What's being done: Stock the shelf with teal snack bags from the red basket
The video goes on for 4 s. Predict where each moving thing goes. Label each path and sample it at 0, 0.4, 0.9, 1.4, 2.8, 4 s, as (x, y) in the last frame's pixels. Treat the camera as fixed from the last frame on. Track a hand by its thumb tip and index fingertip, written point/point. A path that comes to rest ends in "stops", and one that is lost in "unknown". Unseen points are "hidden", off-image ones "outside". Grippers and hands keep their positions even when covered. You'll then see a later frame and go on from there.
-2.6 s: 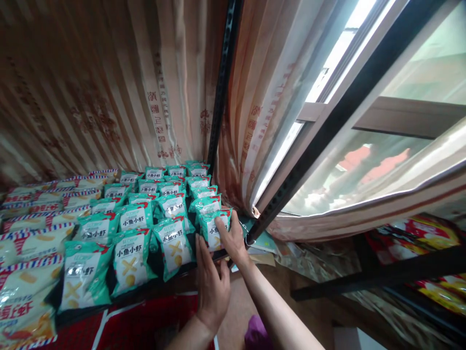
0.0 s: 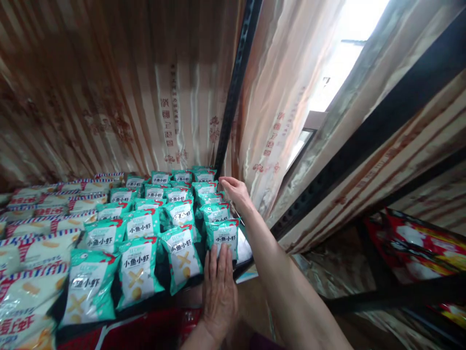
right hand: (222, 181)/(219, 179) (200, 181)/(198, 175) unknown

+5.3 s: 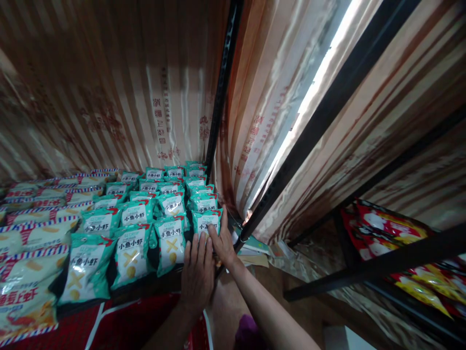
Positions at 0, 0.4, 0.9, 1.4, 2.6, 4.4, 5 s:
left hand: (212, 259)/(210, 241) (209, 256)/(209, 237) (212, 257)/(210, 236) (210, 251)/(212, 238) (217, 245)/(215, 233) (213, 254)/(210, 232) (212, 255)/(209, 232)
right hand: (210, 225)/(222, 206) (211, 223)/(221, 206) (216, 173)/(217, 166) (201, 160)/(200, 166) (189, 160)/(188, 160) unknown

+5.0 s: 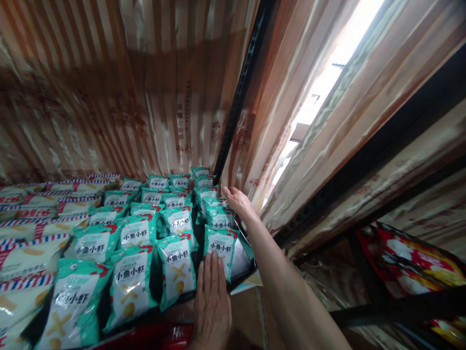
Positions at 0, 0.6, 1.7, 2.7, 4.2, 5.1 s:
left hand: (224, 287)/(221, 259) (222, 287)/(222, 261) (222, 286)/(222, 262) (212, 281)/(219, 256) (226, 282)/(229, 260) (226, 287)/(230, 265)
right hand: (223, 187)/(224, 193) (222, 197)/(218, 201) (236, 203)/(226, 206) unknown

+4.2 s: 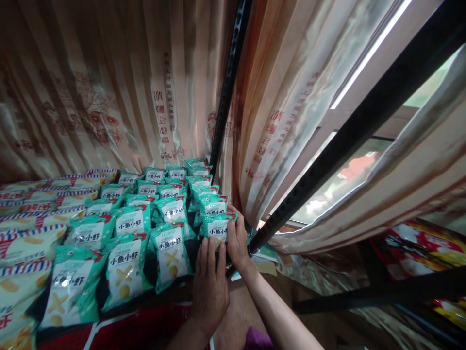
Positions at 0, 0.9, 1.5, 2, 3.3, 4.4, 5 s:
left hand: (220, 266)/(223, 246) (220, 272)/(223, 250) (218, 272)/(222, 251) (217, 276)/(223, 254) (219, 282)/(224, 257) (188, 309)/(193, 282) (166, 301)/(179, 273)
right hand: (232, 219)/(228, 209) (226, 242)/(233, 223) (223, 244)/(231, 224) (224, 248)/(233, 227) (222, 253)/(225, 233) (224, 261)/(233, 241) (222, 268)/(231, 248)

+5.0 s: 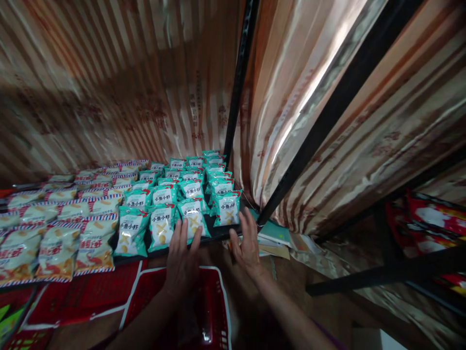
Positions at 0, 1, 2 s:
left hand: (192, 248)/(201, 228) (207, 235)/(208, 219) (205, 233)/(208, 216)
right hand: (234, 230)/(240, 214) (230, 223)/(236, 205) (227, 223)/(237, 205)

